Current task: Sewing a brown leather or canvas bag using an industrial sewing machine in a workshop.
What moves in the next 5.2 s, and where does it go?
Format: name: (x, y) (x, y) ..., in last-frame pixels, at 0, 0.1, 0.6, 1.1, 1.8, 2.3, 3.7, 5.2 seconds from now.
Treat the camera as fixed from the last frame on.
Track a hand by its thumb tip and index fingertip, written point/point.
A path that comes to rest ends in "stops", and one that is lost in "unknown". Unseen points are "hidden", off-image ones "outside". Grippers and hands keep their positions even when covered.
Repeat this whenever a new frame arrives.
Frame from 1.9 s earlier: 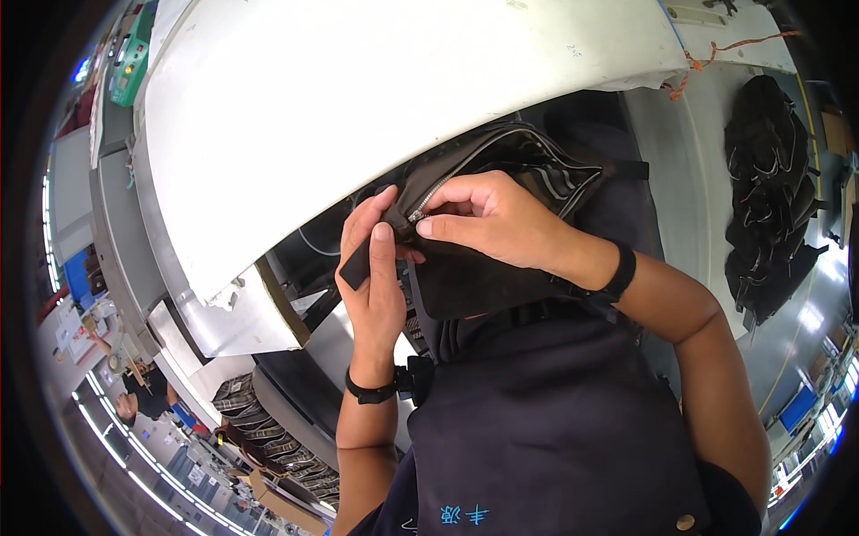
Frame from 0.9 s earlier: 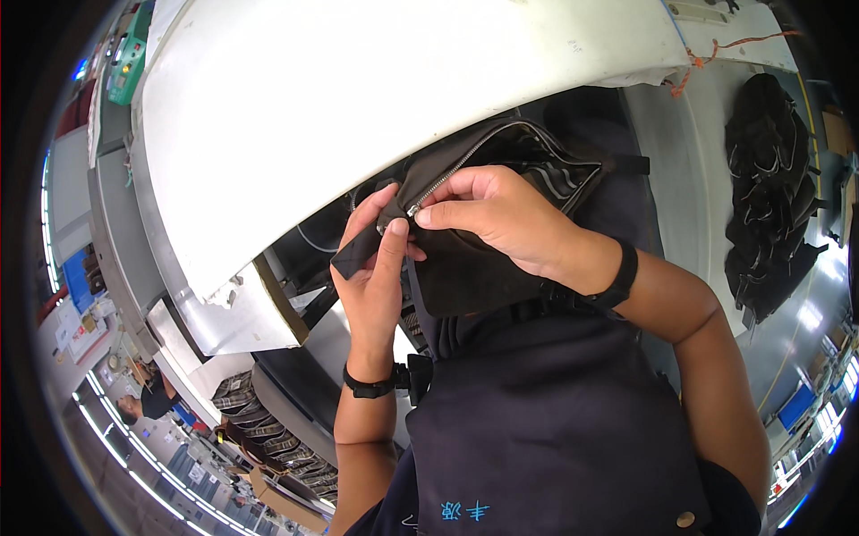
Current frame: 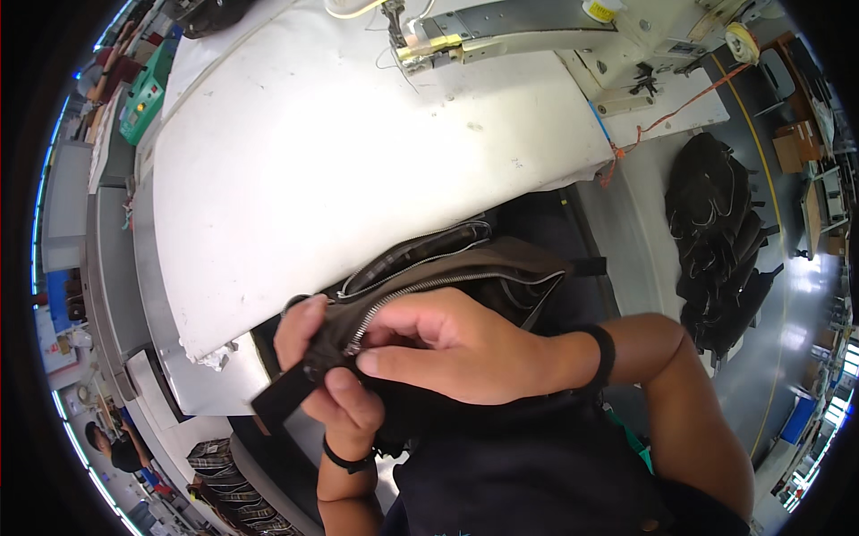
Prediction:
brown zippered canvas bag: (450, 284) (443, 276) (301, 175) (253, 291) (301, 285) (304, 279) (360, 166) (238, 210)
left hand: (340, 375)/(308, 304) (258, 385)/(241, 298) (144, 280)/(145, 233) (174, 278)/(185, 236) (202, 287)/(206, 237) (218, 288)/(200, 229) (222, 252)/(229, 218) (141, 210)/(142, 183)
right hand: (369, 368)/(362, 362) (313, 375)/(317, 368) (133, 233)/(141, 271) (172, 228)/(182, 262) (209, 230)/(227, 270) (203, 217)/(221, 275) (221, 238)/(233, 258) (150, 181)/(161, 191)

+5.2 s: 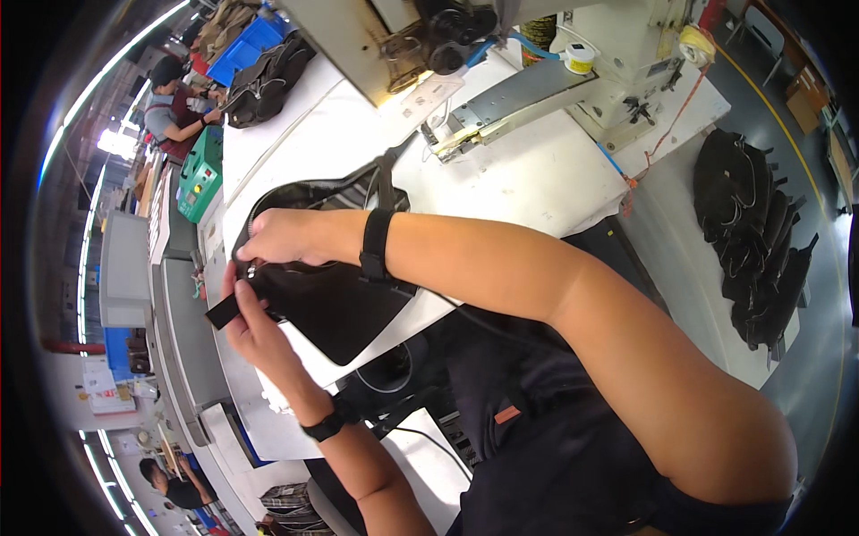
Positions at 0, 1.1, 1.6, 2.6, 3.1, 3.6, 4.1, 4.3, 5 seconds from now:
brown zippered canvas bag: (322, 281) (428, 199) (458, 183) (473, 174) (477, 173) (475, 187) (464, 186) (465, 190) (481, 193)
left hand: (237, 282)/(233, 261) (376, 190)/(365, 173) (406, 149)/(402, 134) (423, 163)/(405, 147) (422, 160)/(410, 150) stops
right hand: (239, 259)/(249, 267) (440, 188)/(442, 189) (466, 149)/(471, 153) (482, 147)/(486, 150) (488, 142)/(494, 150) (470, 157)/(474, 149) (459, 149)/(474, 153) (462, 149)/(471, 150) (467, 148)/(458, 136)

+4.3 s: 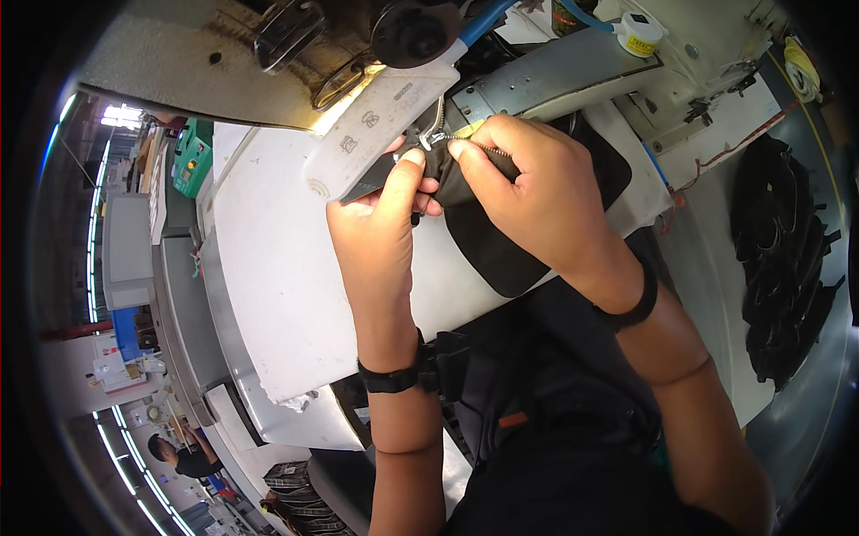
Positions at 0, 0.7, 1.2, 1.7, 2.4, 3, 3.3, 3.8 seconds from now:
brown zippered canvas bag: (470, 204) (491, 209) (499, 200) (493, 199) (502, 201) (492, 204) stops
left hand: (412, 148)/(397, 135) (415, 153)/(405, 139) (412, 155)/(396, 141) (424, 165)/(395, 142) (424, 162)/(403, 151) (414, 154)/(398, 155) (417, 149)/(402, 150) (415, 152)/(401, 148)
right hand: (467, 148)/(480, 149) (475, 148)/(461, 133) (456, 132)/(451, 129) (452, 130)/(455, 131) (452, 132)/(453, 125) (457, 131)/(461, 129) stops

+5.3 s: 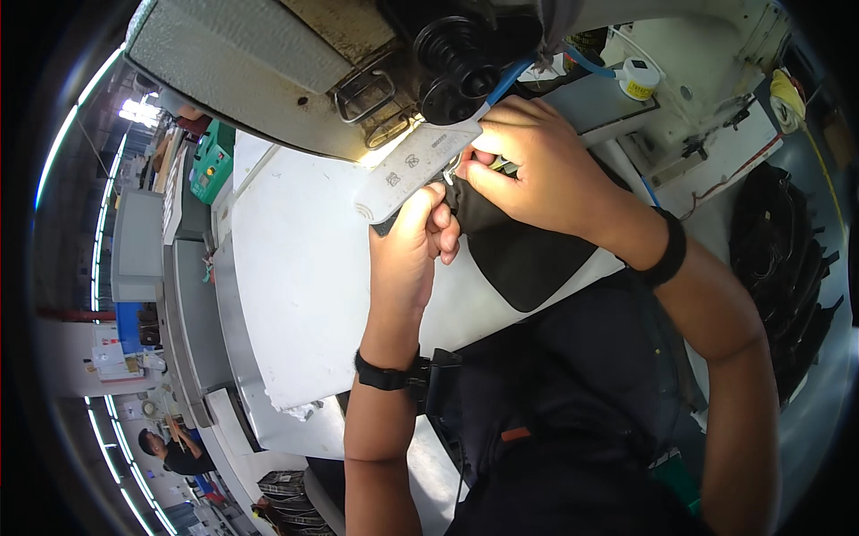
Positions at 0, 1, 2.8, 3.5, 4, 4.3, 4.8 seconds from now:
left hand: (434, 185)/(426, 181) (437, 188)/(423, 179) (441, 186)/(427, 178) (445, 189)/(425, 177) (452, 187)/(454, 199) (450, 184)/(451, 189) (452, 182)/(434, 166)

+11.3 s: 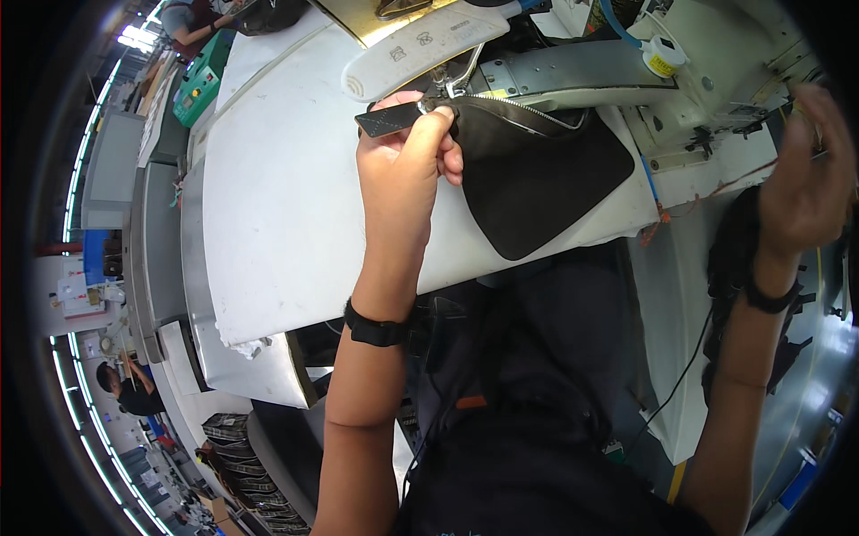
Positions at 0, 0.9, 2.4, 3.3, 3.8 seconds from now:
brown zippered canvas bag: (517, 154) (504, 166) (500, 154) (509, 159) (516, 151)
left hand: (441, 111)/(427, 101) (442, 111)/(438, 108) (440, 112)/(426, 96) (439, 122)/(432, 129) (431, 106)/(419, 102)
right hand: (800, 107)/(790, 102) (481, 88)/(477, 87) (517, 139)/(530, 117) (503, 99)/(535, 104) (493, 100)/(535, 108)

